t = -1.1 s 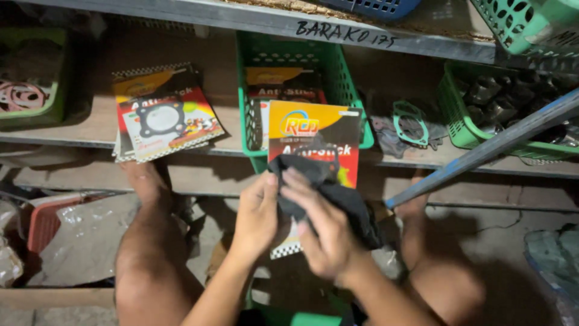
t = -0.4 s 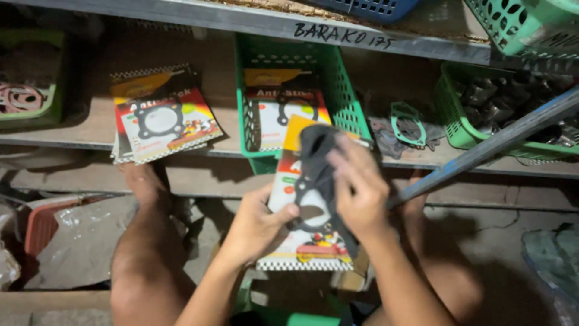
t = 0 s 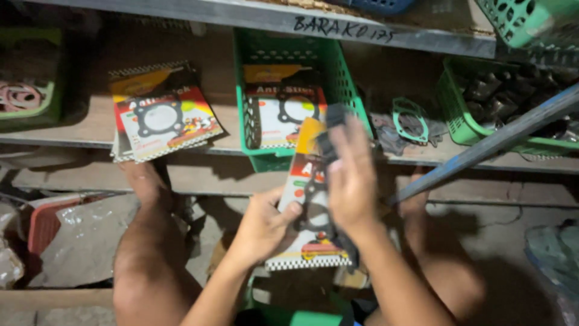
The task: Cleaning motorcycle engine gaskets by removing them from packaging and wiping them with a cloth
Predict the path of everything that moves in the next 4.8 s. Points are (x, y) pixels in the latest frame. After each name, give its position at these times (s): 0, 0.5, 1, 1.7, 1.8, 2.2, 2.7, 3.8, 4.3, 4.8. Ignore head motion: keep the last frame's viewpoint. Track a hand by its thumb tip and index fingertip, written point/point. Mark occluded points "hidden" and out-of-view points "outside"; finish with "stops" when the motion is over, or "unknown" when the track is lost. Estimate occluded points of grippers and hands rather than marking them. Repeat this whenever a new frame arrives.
orange and red gasket package with white back: (317, 196) (306, 184) (305, 179) (296, 173) (291, 176) (300, 172) (277, 159) (278, 172) (265, 160) (293, 165)
dark gray cloth: (340, 181) (342, 195) (321, 204) (323, 207) (324, 203) (336, 208) (306, 208) (318, 240) (311, 220) (299, 217)
left hand: (304, 201)/(301, 210) (275, 187)/(287, 189) (265, 179)/(284, 196) (253, 173)/(270, 182) (246, 171)/(261, 179) (252, 168)/(268, 173) (233, 167)/(249, 165) (313, 250)/(282, 171) (227, 194)/(259, 176) (277, 207)/(293, 197)
right hand: (329, 163)/(324, 128) (335, 165)/(343, 136) (305, 199)/(302, 171) (312, 203)/(301, 178) (320, 193)/(313, 169) (341, 178)/(336, 154) (299, 216)/(285, 193) (304, 260)/(310, 230) (313, 213)/(300, 194) (301, 216)/(293, 186)

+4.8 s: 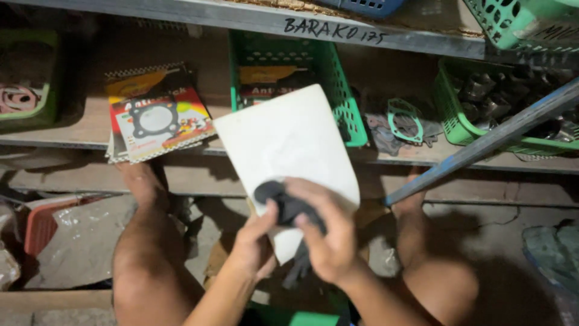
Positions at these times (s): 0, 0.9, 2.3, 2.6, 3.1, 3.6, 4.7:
orange and red gasket package with white back: (289, 168) (313, 186) (309, 212) (309, 194) (299, 191) (300, 195) (293, 200)
dark gray cloth: (293, 220) (313, 209) (326, 215) (297, 213) (305, 213) (308, 215) (319, 215)
left hand: (273, 210)/(290, 200) (272, 197)/(304, 188) (254, 193)/(304, 181) (254, 191)/(291, 178) (236, 180)/(276, 177) (237, 190)/(286, 177) (260, 195)/(275, 188)
right hand: (296, 219)/(288, 189) (303, 183)/(310, 145) (322, 170)/(322, 141) (296, 197)/(284, 169) (301, 185)/(292, 162) (303, 190)/(297, 163) (323, 176)/(327, 143)

